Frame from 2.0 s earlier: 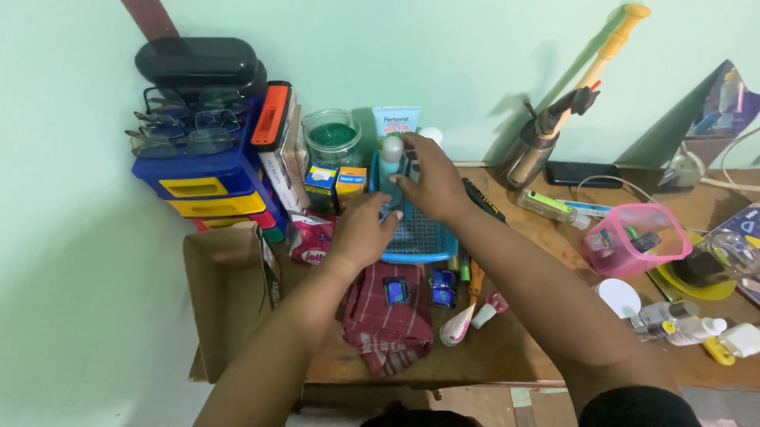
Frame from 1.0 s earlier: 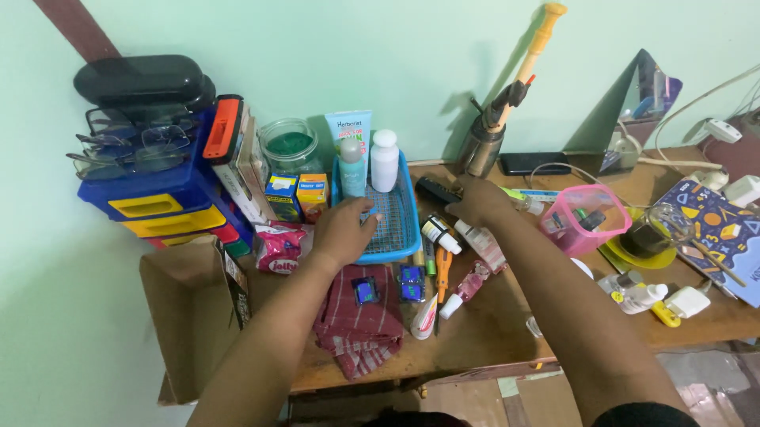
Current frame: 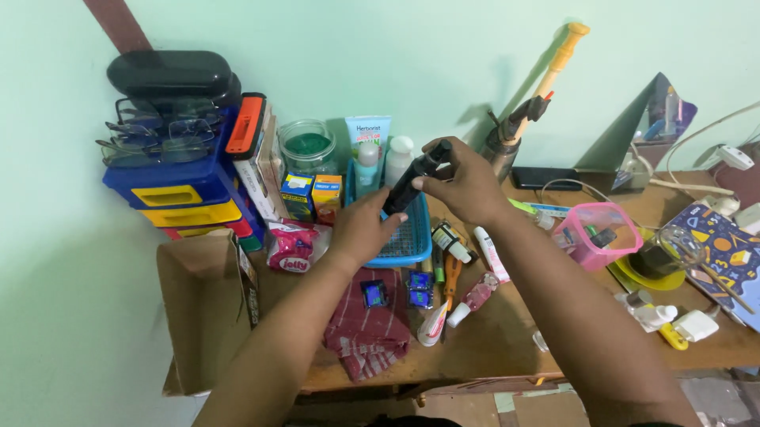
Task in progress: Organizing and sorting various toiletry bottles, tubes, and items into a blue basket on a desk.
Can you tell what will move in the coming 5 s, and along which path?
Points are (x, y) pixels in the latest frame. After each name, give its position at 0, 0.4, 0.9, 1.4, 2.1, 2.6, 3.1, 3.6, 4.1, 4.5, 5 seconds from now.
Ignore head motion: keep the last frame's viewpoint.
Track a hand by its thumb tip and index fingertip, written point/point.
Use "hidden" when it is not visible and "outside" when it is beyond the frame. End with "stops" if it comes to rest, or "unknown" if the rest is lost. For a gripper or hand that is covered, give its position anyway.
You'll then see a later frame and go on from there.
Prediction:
black spray bottle: (413, 181) (396, 182) (389, 182) stops
clear bottle with green label: (531, 213) (531, 213) (531, 213) (516, 207) (501, 199) (502, 191) (472, 188) (426, 184) (400, 182) (405, 179) (406, 180)
left hand: (403, 217)/(388, 188) (385, 225)/(382, 222) (385, 224)/(383, 217) (397, 221)/(387, 212) (393, 213)/(389, 204) (370, 168)/(358, 136) (371, 162)/(360, 139) (398, 169)/(391, 135) (395, 168)/(395, 152) (397, 171)/(396, 147) (437, 210)/(438, 194)
right hand: (416, 184)/(426, 154) (394, 188)/(403, 158) (388, 189)/(398, 150) (477, 179)/(481, 169) (516, 206)/(517, 200) (515, 206)/(517, 190) (477, 205)/(485, 175) (425, 191)/(438, 164) (408, 190)/(408, 163) (415, 184)/(419, 149) (476, 193)/(483, 179)

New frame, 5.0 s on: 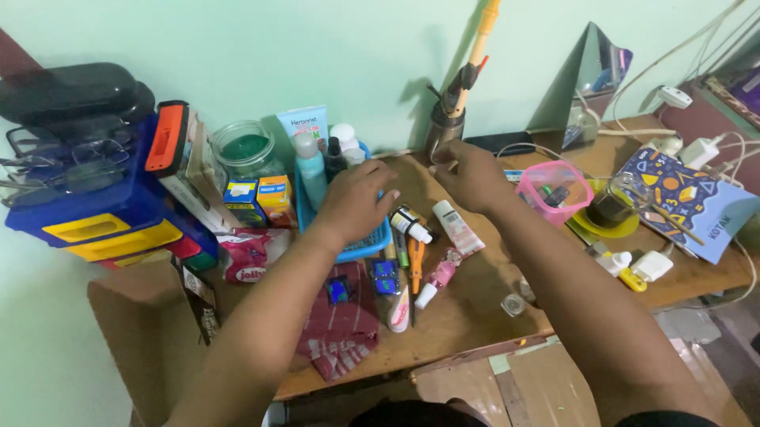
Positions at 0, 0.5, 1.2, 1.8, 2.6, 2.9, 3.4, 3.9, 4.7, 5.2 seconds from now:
white tube with bright pink label: (399, 311) (399, 311) (411, 311) (335, 219) (327, 190) (327, 195) hidden hidden hidden hidden
white and pale pink tube: (457, 228) (457, 228) (457, 228) (457, 228) (460, 221) (466, 214) (430, 179) (355, 203) (341, 194) (341, 200)
left hand: (395, 194)/(394, 178) (411, 225)/(407, 207) (423, 330)/(402, 304) (350, 230)/(329, 208) (335, 199)/(319, 195) (332, 203)/(314, 181) (330, 202)/(324, 184) (333, 210)/(329, 183) (334, 211)/(329, 182) (350, 203)/(335, 174)
right hand: (434, 172)/(440, 157) (491, 198)/(490, 182) (446, 308)/(442, 288) (423, 261)/(424, 239) (457, 248)/(470, 215) (462, 242)/(478, 211) (438, 195)/(445, 168) (361, 210)/(363, 171) (343, 207)/(349, 187) (374, 211)/(380, 191)

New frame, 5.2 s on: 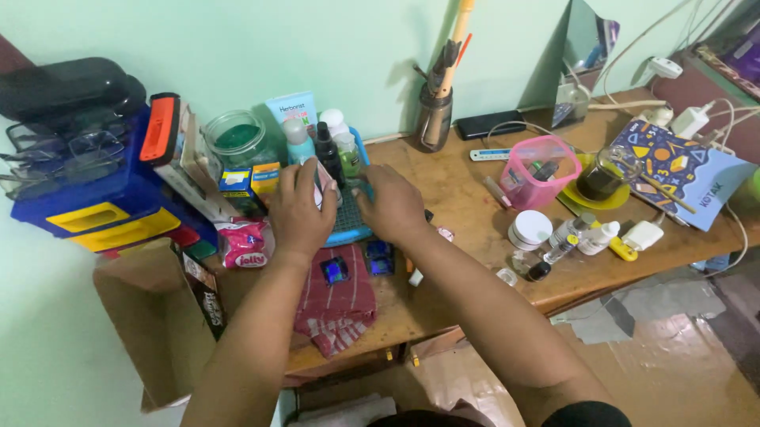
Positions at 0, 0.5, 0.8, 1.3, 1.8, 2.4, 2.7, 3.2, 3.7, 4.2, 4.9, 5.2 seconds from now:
small clear bottle with grey cap: (570, 229) (570, 229) (570, 225) (571, 218) (572, 210) (396, 178) (364, 184) (354, 181) stops
slim amber bottle with black cap: (418, 206) (418, 206) (418, 206) (418, 206) (418, 206) (418, 206) (418, 206) (418, 206) (418, 206) (418, 206) (426, 207) (424, 182)
left hand: (332, 185)/(315, 158) (461, 200)/(459, 180) (560, 224)/(560, 207) (592, 244)/(588, 224) (517, 206)/(509, 188) (359, 208)/(353, 192) (363, 210)/(354, 198) (364, 207)/(354, 206) (366, 205)/(359, 197) (402, 206)/(396, 194) (403, 216)/(412, 201) (410, 215)/(418, 201)
right hand: (355, 192)/(360, 172) (473, 207)/(475, 186) (585, 208)/(585, 184) (590, 233)/(579, 211) (594, 211)/(583, 188) (405, 169)/(402, 149) (367, 172)/(363, 155) (355, 173)/(347, 158) (387, 165)/(382, 152) (447, 199)/(439, 187) (427, 221)/(428, 206) (430, 191)/(438, 179)

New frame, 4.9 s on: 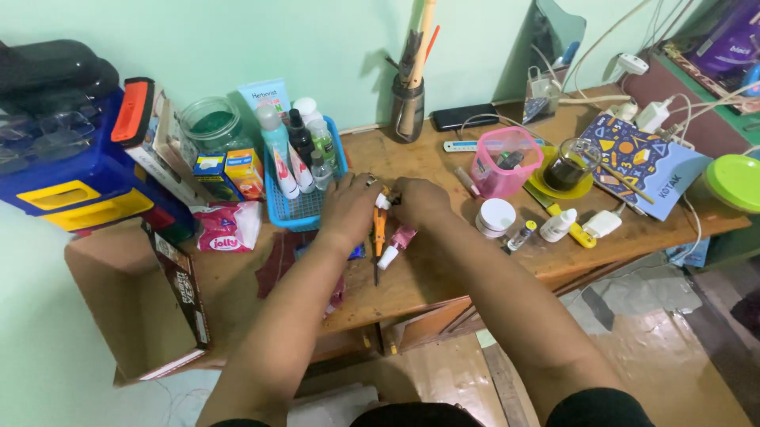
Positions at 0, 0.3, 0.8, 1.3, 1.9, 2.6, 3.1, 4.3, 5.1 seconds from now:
small clear bottle with grey cap: (321, 171) (321, 171) (321, 171) (321, 171) (321, 171) (321, 171) hidden (382, 119) hidden
slim amber bottle with black cap: (393, 196) (391, 171) (333, 159) (335, 160) (330, 160) (379, 157) (383, 182) (329, 160) (329, 160)
pink spray bottle with white cap: (399, 243) (399, 243) (399, 243) (399, 243) (418, 251) (343, 206) (293, 172) (325, 166) (327, 172)
dark dropper bottle with white cap and label: (380, 197) (387, 201) hidden hidden (399, 203) stops
left hand: (370, 205)/(379, 190) (377, 204)/(385, 190) (412, 213)/(414, 191) (419, 224)/(412, 204) (414, 269)/(416, 242) (332, 215)/(338, 200) (293, 165)/(288, 148) (323, 151)/(329, 147) (323, 158)/(330, 154)
right hand: (395, 210)/(397, 195) (397, 181)/(406, 169) (344, 153)/(333, 138) (340, 158)/(336, 135) (334, 156)/(325, 136) (378, 144)/(383, 131) (371, 153)/(380, 138) (388, 113)/(391, 95) (406, 136)/(409, 127)

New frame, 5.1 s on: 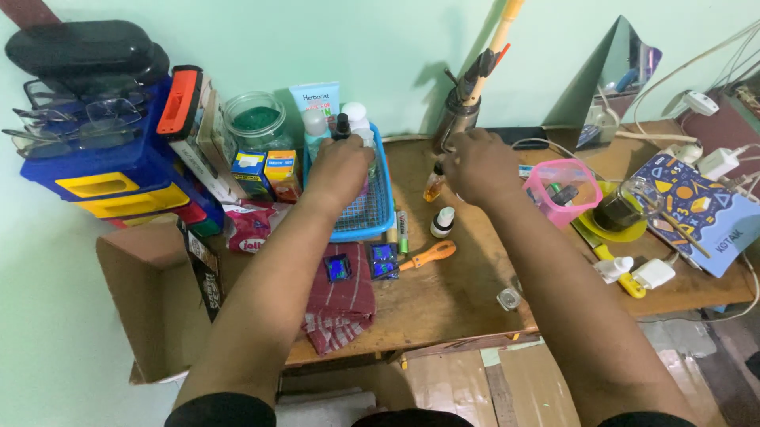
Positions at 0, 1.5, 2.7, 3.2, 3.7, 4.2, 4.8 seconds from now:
small clear bottle with grey cap: hidden (454, 138) (421, 172) (345, 207) (334, 206) (341, 204) (323, 194)
pink spray bottle with white cap: (365, 184) hidden (360, 166) stops
left hand: (361, 168)/(368, 164) (383, 158)/(384, 145) (325, 228)/(317, 219) (321, 185)/(314, 171) (310, 188)/(312, 178) (322, 196)/(319, 171) (457, 250)/(464, 230)
right hand: (453, 155)/(457, 146) (450, 138)/(452, 127) (431, 172)/(430, 155) (346, 203)/(343, 187) (335, 202)/(331, 184) (347, 207)/(349, 194) (476, 237)/(479, 221)

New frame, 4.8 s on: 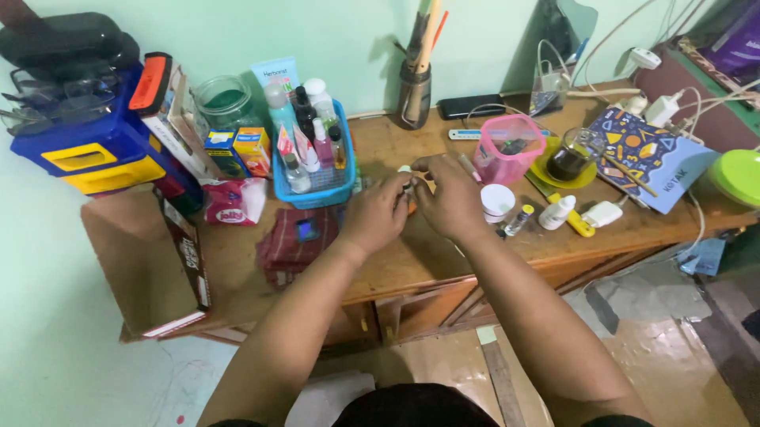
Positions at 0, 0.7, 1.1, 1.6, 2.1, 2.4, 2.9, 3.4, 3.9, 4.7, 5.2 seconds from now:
dark dropper bottle with white cap and label: (405, 176) (405, 176) (405, 176) (405, 176) (405, 176) (405, 176) (405, 176) (405, 176) (405, 176) (390, 165) (322, 166)
small white nozzle bottle: (557, 212) (568, 208) (567, 201) (574, 190) (452, 142) (336, 154) (309, 168) (310, 167) (310, 167) (310, 167) hidden
left hand: (405, 197)/(409, 178) (470, 219)/(468, 213) (470, 224)/(469, 218) (482, 228)/(474, 222) (393, 200)/(391, 193) (289, 168)/(266, 148) (291, 169)/(285, 161) (292, 169)/(281, 150) (364, 169)/(360, 157) (394, 165)/(385, 149) (322, 164)/(315, 154)
right hand: (418, 182)/(417, 166) (566, 211)/(594, 187) (568, 209)/(585, 191) (573, 190)/(584, 177) (460, 146)/(467, 124) (340, 154)/(342, 134) (309, 166)/(309, 157) (316, 163)/(314, 152) (401, 138)/(407, 124) (400, 184)/(396, 160) (354, 203)/(336, 180)

